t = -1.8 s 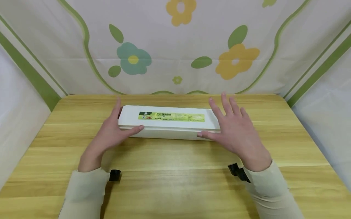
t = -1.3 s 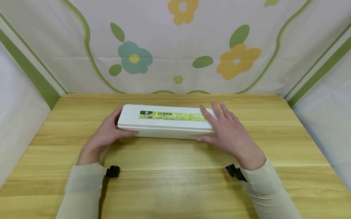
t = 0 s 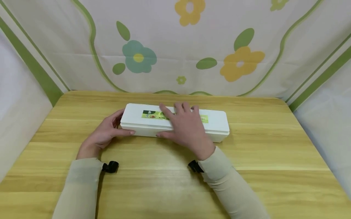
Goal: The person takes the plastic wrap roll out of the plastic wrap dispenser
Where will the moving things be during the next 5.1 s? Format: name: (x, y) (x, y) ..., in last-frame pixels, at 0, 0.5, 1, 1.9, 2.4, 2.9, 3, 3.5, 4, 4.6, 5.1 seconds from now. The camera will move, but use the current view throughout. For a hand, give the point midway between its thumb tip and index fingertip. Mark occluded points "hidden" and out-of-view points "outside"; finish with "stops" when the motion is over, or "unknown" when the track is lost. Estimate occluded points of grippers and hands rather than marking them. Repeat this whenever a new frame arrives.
right hand: (158, 121) (149, 119) (149, 120) (145, 119) (144, 119) (146, 118) (146, 118) (143, 119) (144, 119) stops

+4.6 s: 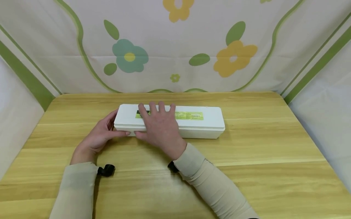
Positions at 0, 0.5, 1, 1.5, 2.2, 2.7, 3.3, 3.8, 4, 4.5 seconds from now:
right hand: (138, 120) (139, 118) (139, 117) (135, 118) (132, 117) (142, 119) (182, 120) (194, 121) stops

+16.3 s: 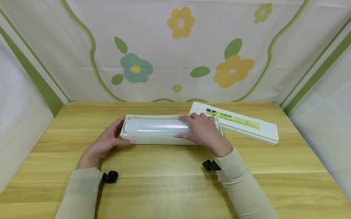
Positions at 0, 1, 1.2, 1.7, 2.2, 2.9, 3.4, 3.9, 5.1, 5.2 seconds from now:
plastic wrap roll: (172, 127) (172, 127) (172, 127) (171, 125) (170, 120) (174, 117) (173, 125) (173, 125) (180, 131) (183, 133)
right hand: (177, 129) (178, 128) (179, 129) (180, 128) (182, 123) (184, 118) (186, 125) (183, 130) (196, 135) (198, 136)

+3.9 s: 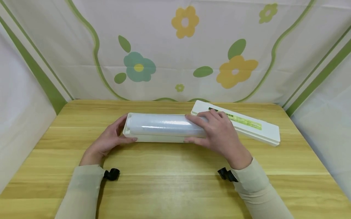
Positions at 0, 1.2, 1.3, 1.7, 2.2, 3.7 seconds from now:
plastic wrap roll: (175, 125) (183, 131) (186, 133) (192, 141) (195, 146) (196, 149)
right hand: (186, 130) (198, 135) (200, 136) (206, 144) (206, 150) (207, 152)

